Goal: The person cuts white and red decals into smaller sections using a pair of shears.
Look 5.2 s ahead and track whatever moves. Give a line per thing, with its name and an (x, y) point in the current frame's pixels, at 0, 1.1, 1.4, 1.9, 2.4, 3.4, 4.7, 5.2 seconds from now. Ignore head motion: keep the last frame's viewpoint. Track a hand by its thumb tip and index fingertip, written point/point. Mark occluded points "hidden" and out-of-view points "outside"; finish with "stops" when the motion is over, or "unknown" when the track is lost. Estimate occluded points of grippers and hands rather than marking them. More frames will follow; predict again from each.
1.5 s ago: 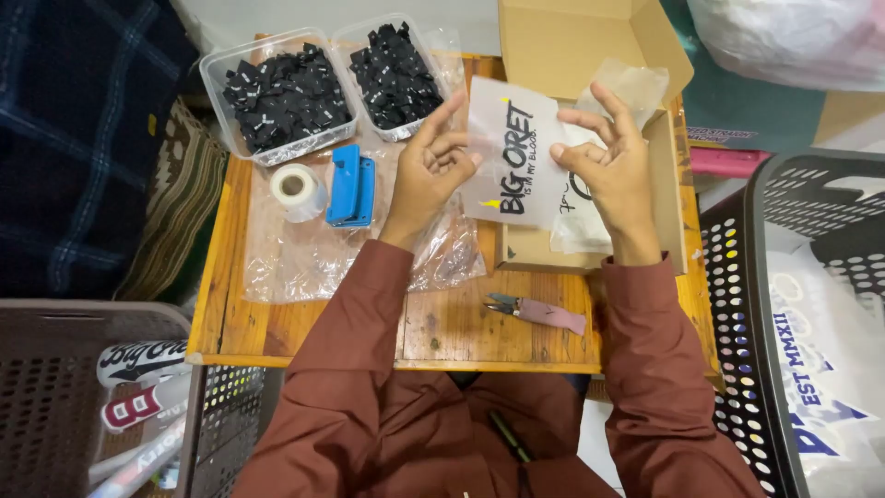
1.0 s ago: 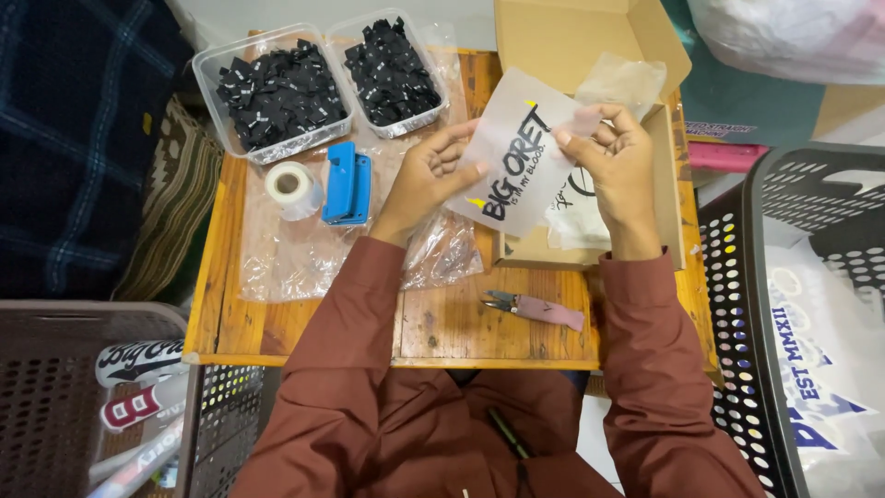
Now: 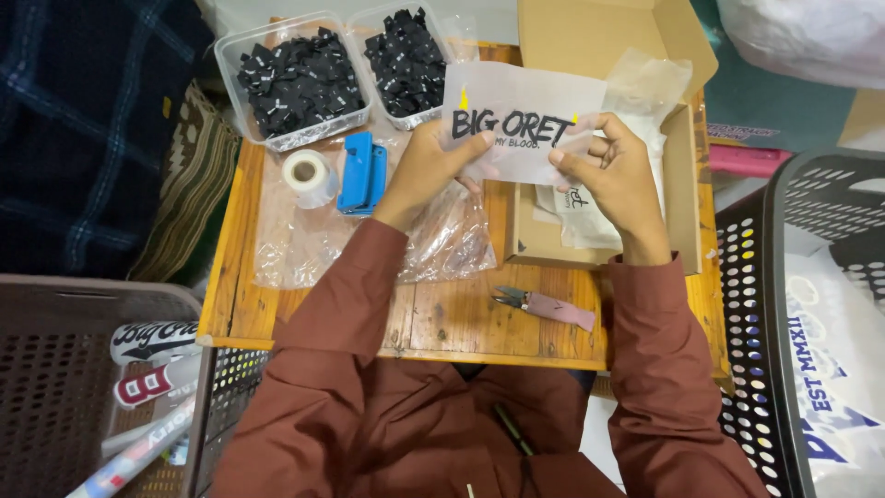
translucent BIG ORET decal sheet: (520, 123) (504, 106) (505, 105) (513, 107) (525, 118) (509, 130) (526, 120) (511, 129)
pink-handled thread shears: (543, 307) (535, 303) (590, 295) (611, 131) (621, 131) (621, 138) (610, 144) (598, 146)
left hand: (501, 133)/(497, 133) (480, 136)/(474, 125) (480, 136)/(473, 124) (484, 138)/(478, 123) (461, 126)/(459, 97) (463, 131)/(454, 122) (502, 150)/(499, 135) (496, 139)/(496, 128)
right hand: (555, 158)/(570, 132) (544, 321)/(532, 289) (559, 307)/(558, 289) (579, 124)/(579, 132) (588, 127)/(590, 130) (579, 135)/(587, 128) (571, 133)/(575, 126) (556, 142)/(559, 133)

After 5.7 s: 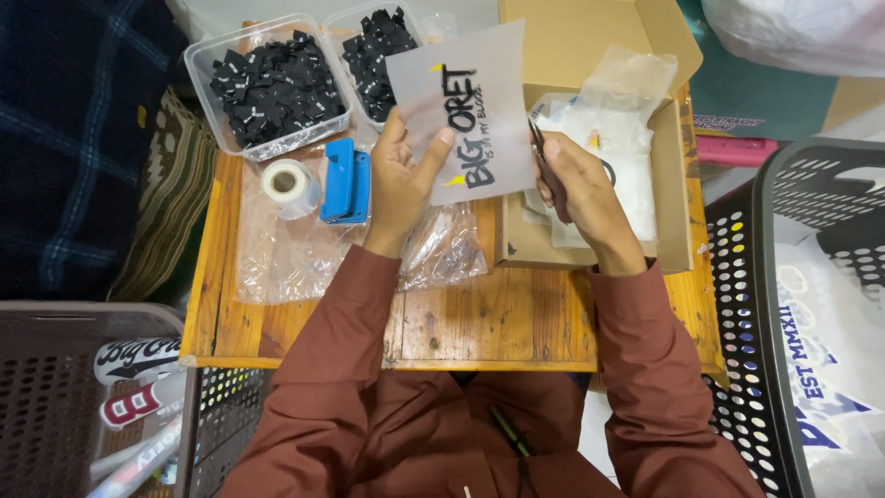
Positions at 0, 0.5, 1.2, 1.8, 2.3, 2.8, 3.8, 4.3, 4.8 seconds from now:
translucent BIG ORET decal sheet: (465, 115) (466, 115) (474, 118) (476, 119) (486, 125) (492, 132) (509, 145) (506, 148) (498, 144)
left hand: (451, 129)/(437, 89) (459, 141)/(459, 102) (476, 152)/(461, 102) (478, 153)/(463, 105) (486, 160)/(472, 111) (494, 166)/(480, 113) (510, 183)/(502, 125) (493, 173)/(487, 117) (483, 171)/(479, 113)

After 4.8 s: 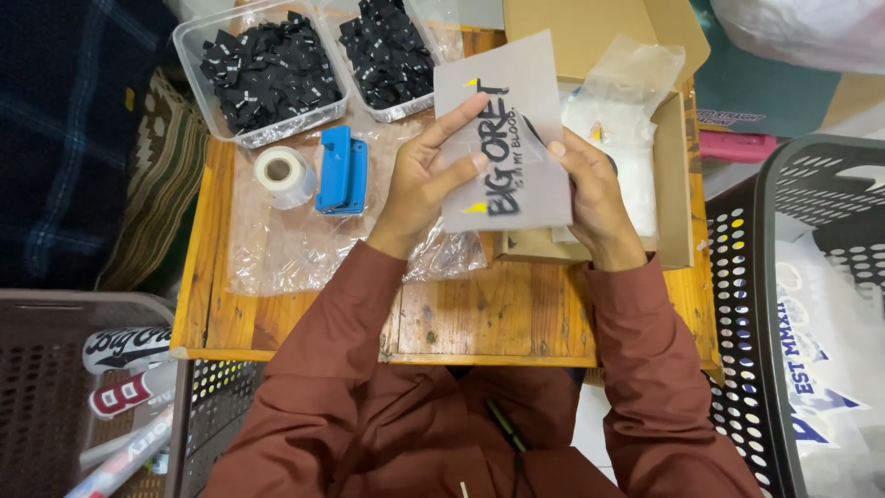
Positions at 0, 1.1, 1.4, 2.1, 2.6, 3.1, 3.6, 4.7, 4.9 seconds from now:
translucent BIG ORET decal sheet: (501, 134) (517, 144) (520, 146) (530, 152) (517, 160) (517, 166) stops
left hand: (484, 161)/(482, 101) (505, 174)/(496, 109) (507, 175)/(498, 110) (517, 182)/(510, 117) (503, 178)/(510, 126) (503, 183)/(516, 132) stops
right hand: (551, 145)/(524, 130) (559, 134)/(530, 130) (555, 131)/(534, 141) (561, 132)/(541, 154) (563, 132)/(553, 152) (564, 129)/(554, 154) (567, 133)/(552, 145) stops

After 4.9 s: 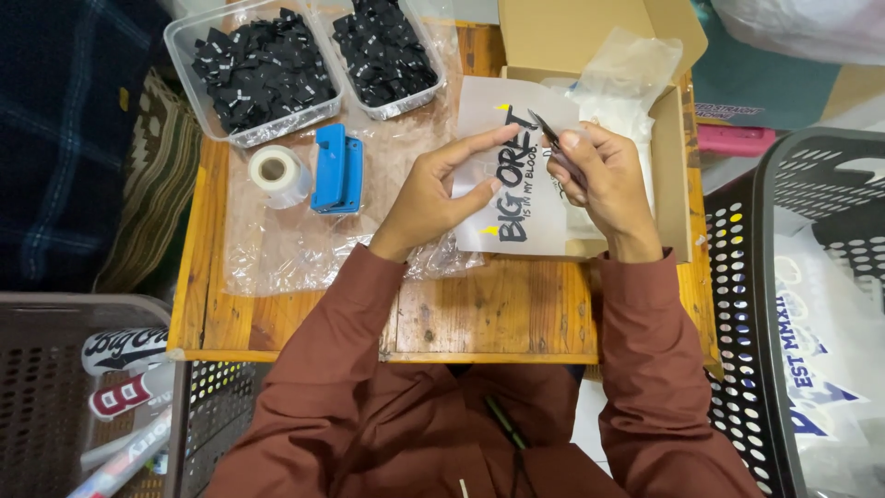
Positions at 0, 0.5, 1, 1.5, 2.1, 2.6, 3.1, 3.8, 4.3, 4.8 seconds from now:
translucent BIG ORET decal sheet: (512, 165) (515, 166) (512, 171) (495, 160) (498, 218) (485, 163) (433, 140) (417, 119) (444, 133) (457, 135)
pink-handled thread shears: (559, 149) (559, 147) (563, 153) (578, 159) (585, 150) (594, 120) (569, 126) (508, 167) (523, 163) (530, 154)
left hand: (501, 186)/(514, 129) (504, 184)/(516, 129) (499, 192)/(520, 139) (492, 172)/(507, 129) (497, 205)/(523, 143) (504, 185)/(516, 133) (469, 134)/(462, 99) (448, 150)/(424, 124) (492, 154)/(468, 107) (497, 172)/(477, 126)
right hand: (565, 134)/(553, 145) (565, 132)/(557, 148) (567, 135)/(556, 149) (588, 145)/(578, 159) (548, 176)/(556, 164) (561, 132)/(564, 135) (560, 131)/(550, 124) (516, 154)/(482, 151) (537, 144)/(502, 154) (547, 141)/(514, 160)

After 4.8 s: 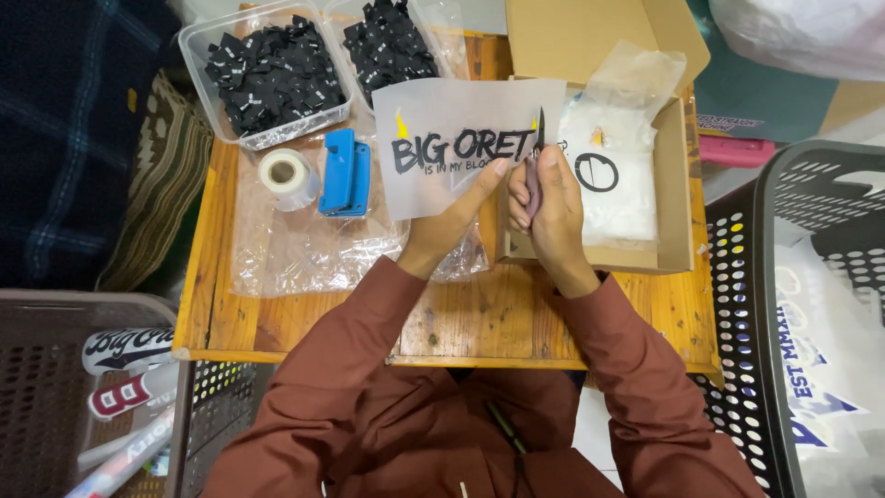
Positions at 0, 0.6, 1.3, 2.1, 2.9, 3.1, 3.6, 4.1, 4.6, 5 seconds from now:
translucent BIG ORET decal sheet: (465, 144) (469, 145) (467, 145) (474, 146) (464, 134) (464, 134) (456, 126) (429, 100) (441, 101) (438, 101)
left hand: (504, 180)/(485, 135) (507, 167)/(502, 162) (503, 161)/(501, 165) (508, 160)/(507, 163) (494, 165)/(493, 167) (495, 161)/(495, 162) (490, 157)/(488, 158) (475, 134)/(470, 129) (486, 147)/(477, 141) (487, 145)/(478, 139)
right hand: (554, 151)/(520, 169) (549, 160)/(521, 147) (549, 157)/(523, 161) (557, 150)/(531, 156) (552, 146)/(532, 167) (552, 148)/(532, 165) (548, 148)/(522, 157) (534, 155)/(509, 166) (545, 152)/(521, 169) (542, 154)/(519, 170)

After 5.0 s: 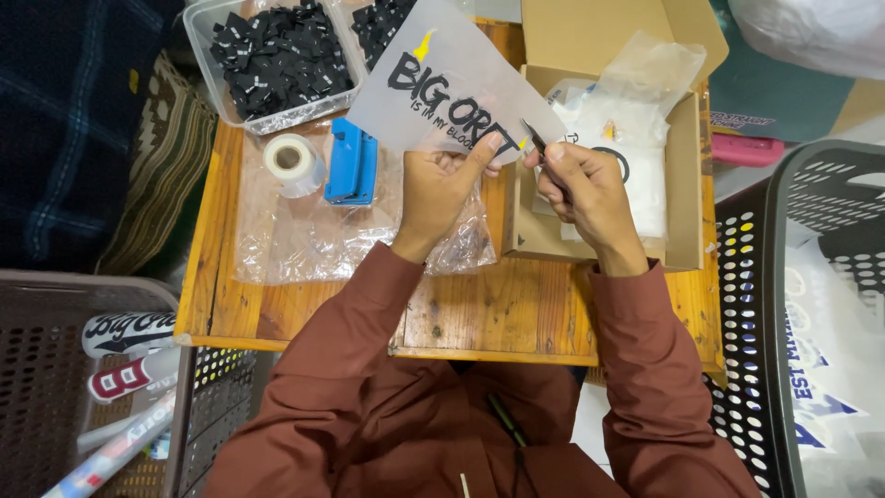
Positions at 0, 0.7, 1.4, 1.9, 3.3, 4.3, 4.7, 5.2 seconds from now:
translucent BIG ORET decal sheet: (451, 89) (449, 81) (513, 121) (494, 102) (513, 96) (511, 100) (493, 88) (486, 91)
pink-handled thread shears: (548, 159) (562, 173) (576, 145) (563, 168) (555, 180) (561, 173) (560, 182) (562, 184)
left hand: (500, 135)/(490, 129) (484, 144)/(471, 119) (504, 161)/(519, 136) (508, 160)/(505, 113) (509, 168)/(518, 125) (524, 174)/(509, 106) (509, 154)/(495, 104) (510, 159)/(496, 106)
right hand: (554, 146)/(530, 162) (567, 162)/(550, 181) (551, 156)/(552, 164) (560, 174)/(551, 160) (553, 176)/(541, 182) (559, 168)/(543, 175) (556, 165)/(537, 169) (557, 164)/(537, 183)

